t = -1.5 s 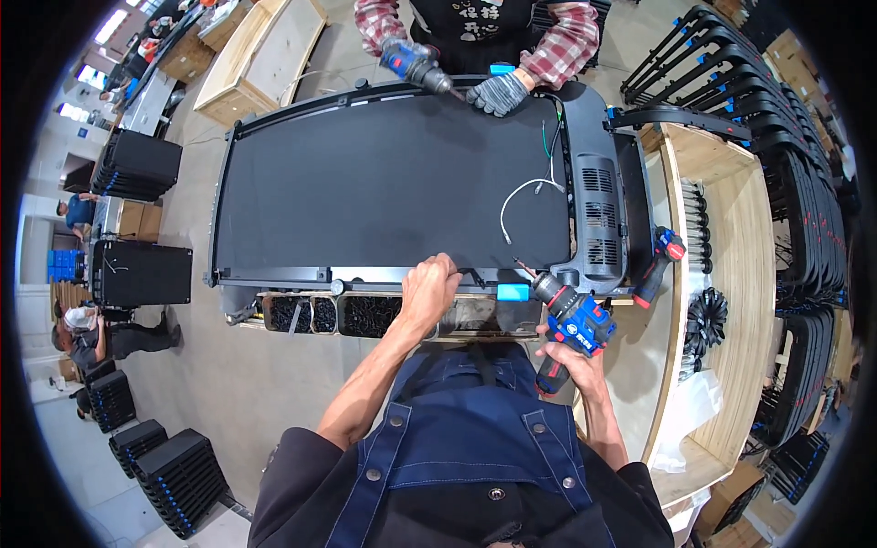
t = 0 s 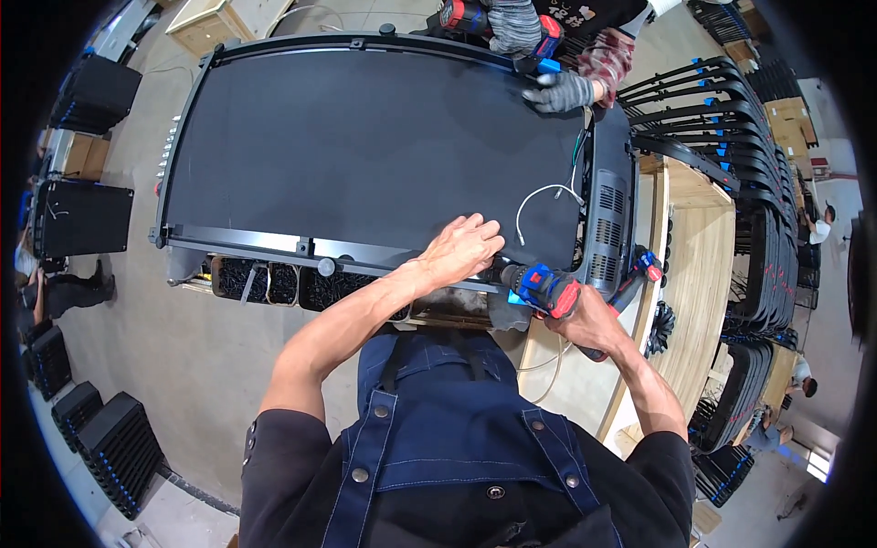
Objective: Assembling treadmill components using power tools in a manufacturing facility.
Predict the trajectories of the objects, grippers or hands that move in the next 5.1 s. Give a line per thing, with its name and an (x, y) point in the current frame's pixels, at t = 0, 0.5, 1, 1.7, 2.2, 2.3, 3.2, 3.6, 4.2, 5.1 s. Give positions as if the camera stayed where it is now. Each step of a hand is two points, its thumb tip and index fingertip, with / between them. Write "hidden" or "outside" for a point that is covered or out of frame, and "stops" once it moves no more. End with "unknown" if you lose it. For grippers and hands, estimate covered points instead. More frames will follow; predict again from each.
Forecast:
blue and red cordless drill: (544, 289) (527, 280) (531, 277) (542, 329) (512, 342) (518, 342) (536, 354) (546, 350) (542, 293) (519, 304)
small black screw: hidden hidden hidden hidden (445, 315) (449, 316) (468, 316) (487, 303) hidden hidden
left hand: (487, 261)/(486, 251) (491, 261)/(490, 256) (465, 295)/(467, 284) (393, 308)/(393, 300) (427, 312)/(438, 307) (432, 314)/(441, 309) (454, 306)/(464, 311) (477, 293)/(483, 304) (497, 290)/(510, 303) (508, 309)/(500, 270)
right hand: (554, 320)/(555, 302) (545, 308)/(552, 292) (549, 309)/(552, 284) (534, 359)/(538, 336) (501, 372)/(501, 343) (504, 374)/(504, 345) (517, 381)/(519, 359) (532, 376)/(535, 353) (553, 326)/(557, 311) (554, 324)/(543, 292)

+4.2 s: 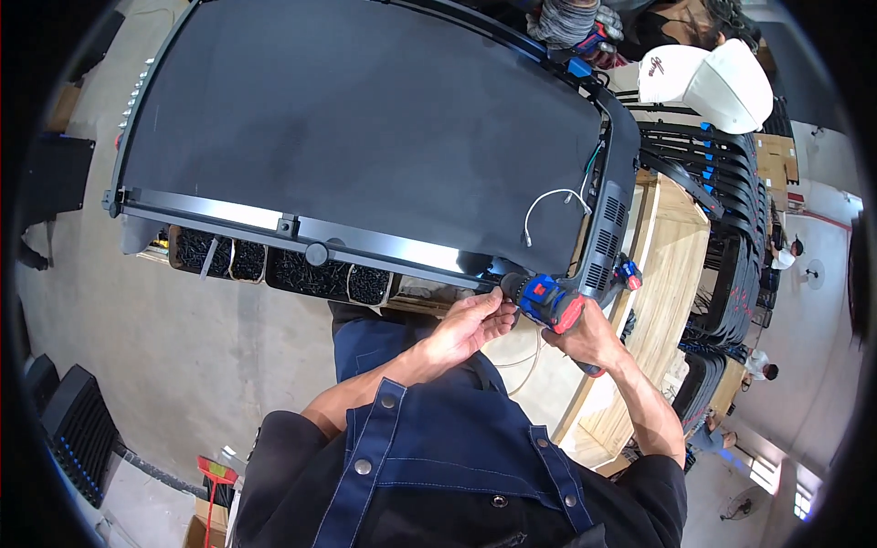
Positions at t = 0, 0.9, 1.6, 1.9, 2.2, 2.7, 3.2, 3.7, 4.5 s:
blue and red cordless drill: (548, 301) (540, 319) (431, 285) (423, 300) stops
left hand: (497, 290)/(508, 303) (527, 322)/(529, 284) (299, 209)/(294, 200) (296, 203)/(290, 190) (287, 184)/(274, 173) (204, 116)/(202, 97) (293, 94)/(296, 80) (291, 117)/(290, 105) (276, 187)/(265, 180)
right hand: (550, 333)/(554, 316) (556, 333)/(549, 300) (414, 306)/(433, 292) (392, 358)/(406, 351) (363, 357)/(366, 354) (362, 307)/(361, 304) (391, 264)/(399, 264) (364, 276)/(364, 272) (331, 352)/(334, 354)

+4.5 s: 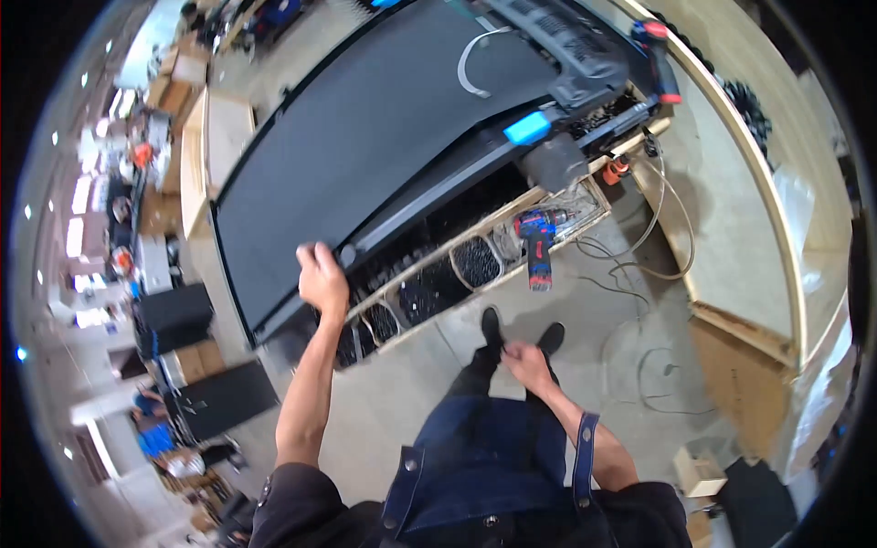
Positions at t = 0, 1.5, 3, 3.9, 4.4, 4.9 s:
assembled black treadmill base: (384, 144) (293, 212) (282, 483) (258, 425) (243, 420) (231, 401)
left hand: (322, 247)/(319, 251) (251, 321)/(222, 304) outside/(183, 530) (224, 445)/(227, 437) (233, 454)/(235, 452) (224, 444)/(225, 441)
right hand: (507, 355)/(513, 355) (413, 208)/(411, 200) (290, 412)/(285, 428) (218, 387)/(228, 389) (200, 382)/(207, 391) (193, 371)/(198, 374)

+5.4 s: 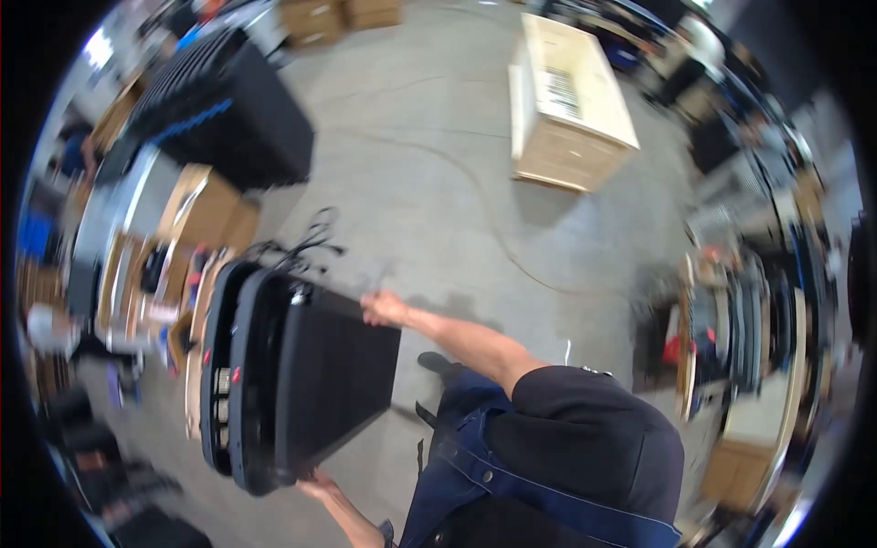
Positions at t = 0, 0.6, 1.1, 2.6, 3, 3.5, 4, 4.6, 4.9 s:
assembled black treadmill base: (315, 384) (317, 353) stops
black metal crossbar: hidden hidden hidden (727, 340) (749, 347) (749, 420) (770, 420) (782, 335) (776, 342)
left hand: (290, 474)/(292, 460) (445, 464)/(450, 461) (553, 451)/(547, 448) (671, 484)/(668, 486) (685, 484)/(679, 487) (742, 400)/(737, 401) (775, 391)/(772, 390) (773, 364)/(769, 361) (770, 370)/(766, 368)
right hand: (363, 298)/(363, 308) (571, 489)/(567, 489) (607, 524)/(603, 523) (720, 366)/(721, 362) (745, 367)/(741, 367) (754, 443)/(753, 438) (765, 450)/(764, 444) (780, 353)/(779, 344) (774, 354)/(773, 344)

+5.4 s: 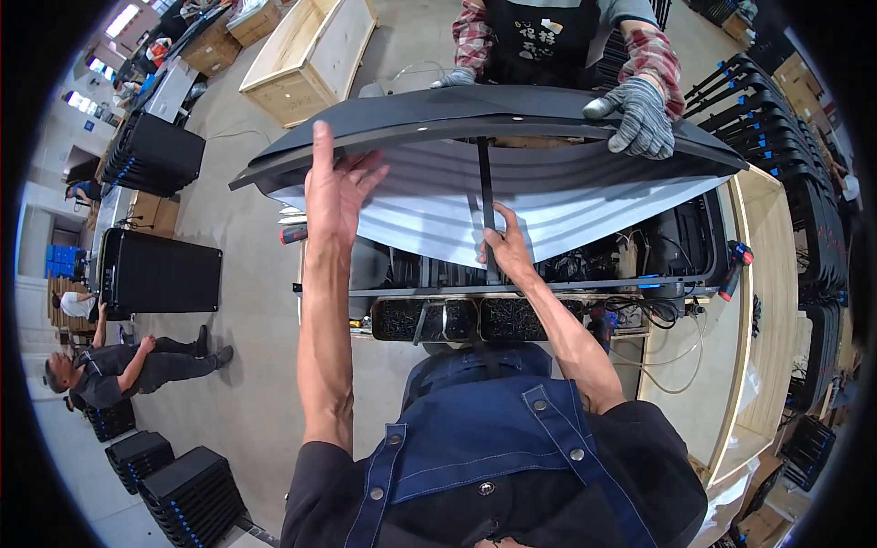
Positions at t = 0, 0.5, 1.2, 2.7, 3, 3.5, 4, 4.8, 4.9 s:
black metal crossbar: (488, 203) (496, 221) hidden hidden hidden hidden hidden hidden hidden
running deck board with belt: (480, 144) (483, 135) (482, 187) (474, 199) (491, 187) (518, 196) (485, 193) stops
black pneumatic screwdriver: hidden hidden hidden hidden hidden (717, 313) (690, 298) (714, 314) (745, 324)
left hand: (320, 130)/(353, 129) (355, 157)/(375, 160) (368, 265)/(381, 269) (361, 275)/(391, 276) (362, 267)/(392, 271) (338, 271)/(363, 263) (398, 342)/(418, 361) (440, 357)/(441, 366) (420, 343)/(420, 350)
right hand: (486, 231)/(493, 207) (492, 236)/(502, 210) (691, 239)/(684, 249) (666, 283)/(684, 280) (667, 287)/(682, 276) (663, 286)/(672, 275) (693, 311)/(691, 314) (728, 313)/(730, 313) (756, 324)/(756, 322)

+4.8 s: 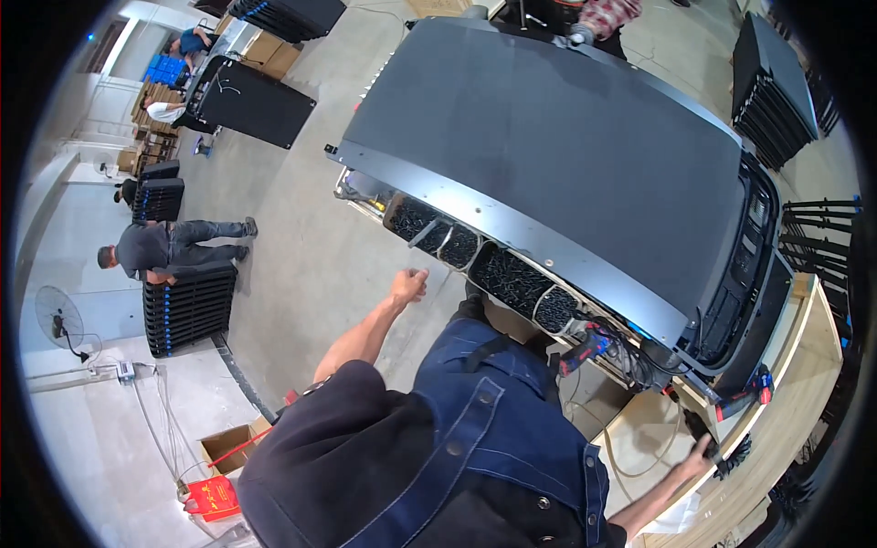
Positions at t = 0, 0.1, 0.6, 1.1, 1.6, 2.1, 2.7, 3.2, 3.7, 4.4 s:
running deck board with belt: (548, 162) (548, 162) (548, 162) (548, 162) (548, 162) (548, 162) (548, 162) (540, 133) stops
black pneumatic screwdriver: (700, 433) (713, 471) (609, 540) (585, 332) (600, 309) (587, 289) (538, 201) (536, 193) (574, 206) (583, 215)
deck bolt: hidden hidden hidden hidden (502, 273) (499, 264) (501, 217) hidden hidden hidden
left hand: (434, 268)/(432, 277) (427, 246)/(426, 253) (432, 235)/(435, 228) (457, 244)/(468, 247) (489, 270)/(505, 269) (491, 256)/(500, 258) (493, 214)/(512, 234) (439, 187)/(461, 198) (437, 186)/(462, 197) (443, 191)/(462, 204)
right hand: (711, 444)/(714, 447) (718, 481)/(722, 480) outside/(652, 529) (622, 335)/(631, 312) (629, 296)/(639, 280) (584, 265)/(615, 249) (466, 183)/(476, 151) (449, 187)/(453, 154) (485, 177)/(505, 150) (468, 187)/(515, 145)

